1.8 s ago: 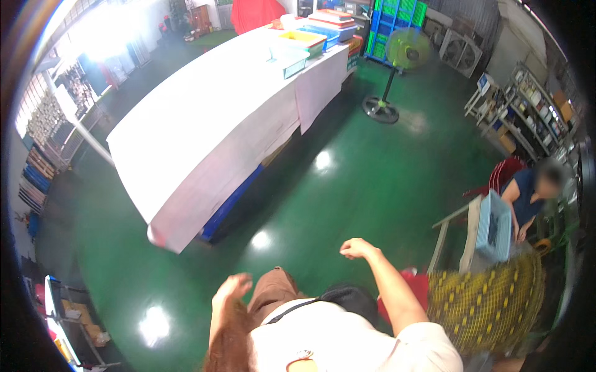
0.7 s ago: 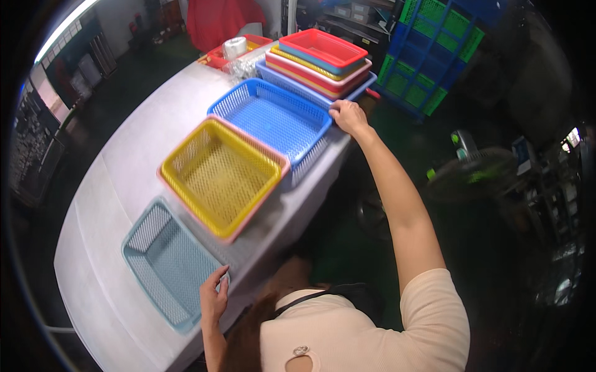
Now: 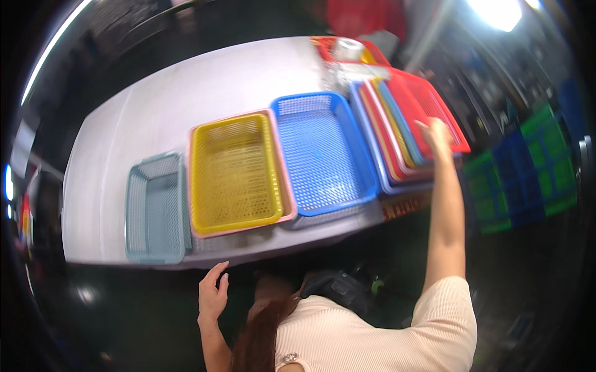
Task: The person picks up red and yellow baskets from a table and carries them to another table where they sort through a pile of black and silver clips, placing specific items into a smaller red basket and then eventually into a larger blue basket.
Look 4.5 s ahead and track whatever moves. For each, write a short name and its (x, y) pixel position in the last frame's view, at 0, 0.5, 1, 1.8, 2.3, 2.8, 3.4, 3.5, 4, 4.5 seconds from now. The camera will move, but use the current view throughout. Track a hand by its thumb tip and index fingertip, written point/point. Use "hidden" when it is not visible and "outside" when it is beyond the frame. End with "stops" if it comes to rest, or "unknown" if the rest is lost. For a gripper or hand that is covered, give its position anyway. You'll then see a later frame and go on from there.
red plastic basket: (428, 112) (190, 121) (101, 325) (85, 322) hidden hidden hidden hidden hidden hidden
left hand: (226, 275)/(226, 265) (190, 351)/(185, 344) outside unknown
right hand: (417, 125)/(430, 126) (244, 205)/(241, 186) (110, 319)/(109, 324) (81, 320)/(81, 318) unknown

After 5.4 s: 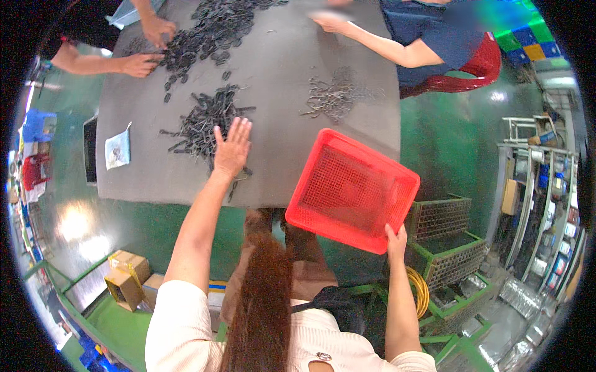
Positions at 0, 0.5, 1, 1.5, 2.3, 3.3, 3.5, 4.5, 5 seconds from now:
red plastic basket: (354, 191) (337, 159) stops
pile of black clips and silver hooks: (207, 126) (207, 126) (207, 126) (207, 126) (219, 128) stops
left hand: (247, 145)/(248, 125) (196, 172)/(186, 156) (224, 89)/(233, 76) (198, 98)/(205, 84) (233, 99)/(233, 87) (208, 98)/(211, 87) (211, 90)/(217, 78) (197, 69)/(198, 54) (160, 143)/(161, 128)
right hand: (387, 225)/(391, 218) (394, 179)/(413, 168) (244, 159)/(239, 143) (248, 73)/(251, 69) (259, 84)/(265, 85) (243, 118)/(243, 113) (252, 110)/(256, 104) (229, 95)/(231, 90) (245, 125)/(245, 122)

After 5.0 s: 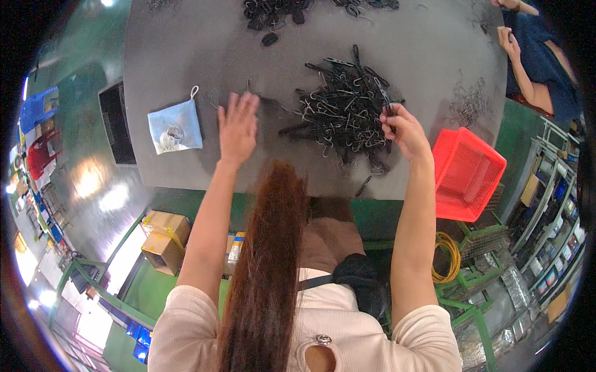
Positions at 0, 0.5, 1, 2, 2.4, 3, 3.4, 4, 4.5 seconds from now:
left hand: (250, 116)/(251, 96) (350, 138)/(361, 112) (364, 185)/(384, 173) (358, 57)/(355, 51) (383, 64)/(372, 50) (366, 60)/(363, 55) (353, 79)/(346, 69) (336, 75)/(336, 77) (328, 86)/(329, 87)
right hand: (390, 116)/(385, 109) (396, 109)/(405, 101) (372, 104)/(380, 91) (401, 128)/(404, 118) (389, 122)/(393, 116) (394, 114)/(396, 109) (385, 82)/(392, 79) (378, 107)/(388, 103) (387, 98)/(391, 92)

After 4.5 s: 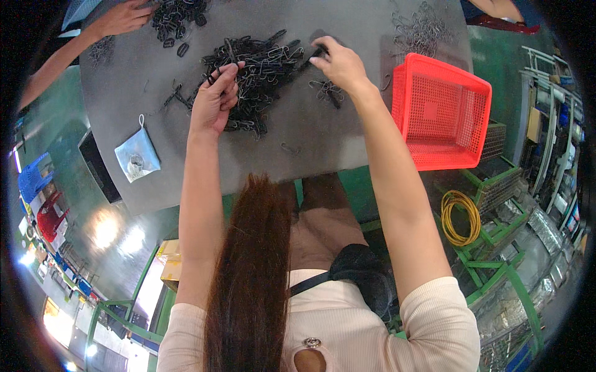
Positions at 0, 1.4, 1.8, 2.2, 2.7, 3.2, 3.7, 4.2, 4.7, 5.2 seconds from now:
left hand: (238, 68)/(244, 69) (286, 90)/(290, 93) (293, 96)/(293, 94) (284, 90)/(288, 85) (294, 80)/(288, 81) (276, 92)/(267, 89) (324, 85)/(311, 84) (356, 110)/(351, 82) (362, 111)/(363, 81) (317, 112)/(321, 90)
right hand: (320, 58)/(324, 51) (290, 108)/(294, 97) (305, 95)/(305, 103) (327, 99)/(338, 99) (338, 95)/(352, 90) (324, 123)/(322, 121) (327, 145)/(336, 139) (434, 121)/(452, 111) (397, 147)/(415, 127) (363, 130)/(369, 108)

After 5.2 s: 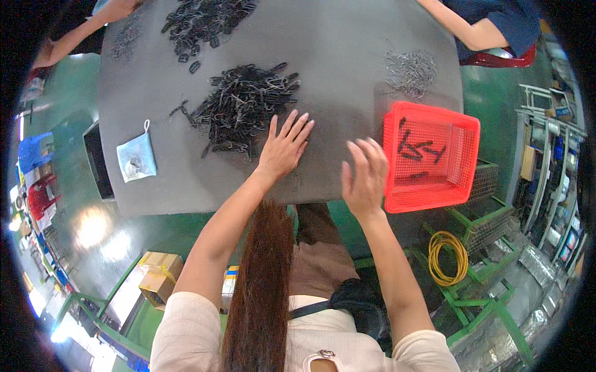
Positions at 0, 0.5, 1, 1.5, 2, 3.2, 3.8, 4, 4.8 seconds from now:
pile of black clips and silver hooks: (244, 105) (221, 109) (225, 114) (239, 115) (252, 115) stops
left hand: (307, 144)/(312, 123) (243, 140)/(239, 118) (296, 175)/(305, 154) (266, 101)/(265, 87) (254, 81)/(260, 81) (259, 118)/(259, 119) (259, 118)/(260, 120) (257, 119)/(258, 118) (246, 115)/(252, 109)
right hand: (346, 162)/(352, 141) (264, 116)/(252, 98) (321, 105)/(322, 97) (313, 114)/(323, 94) (324, 103)/(324, 98) (338, 100)/(336, 99) (329, 97)/(326, 98) (296, 96)/(307, 93) (340, 102)/(336, 102)

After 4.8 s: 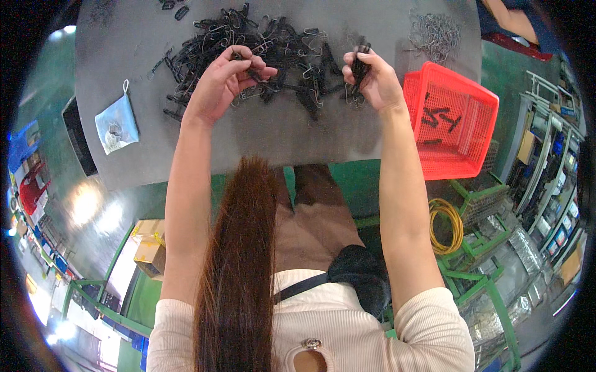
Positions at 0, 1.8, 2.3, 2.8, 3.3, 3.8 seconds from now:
left hand: (246, 62)/(253, 55) (337, 92)/(333, 79) (280, 41)/(289, 35) (299, 54)/(284, 48) (292, 27)/(282, 20) (251, 29)/(255, 36)
right hand: (358, 54)/(352, 53) (374, 58)/(371, 55) (347, 95)/(354, 89) (337, 83)/(348, 82) (345, 79)/(341, 79) (291, 41)/(302, 35)

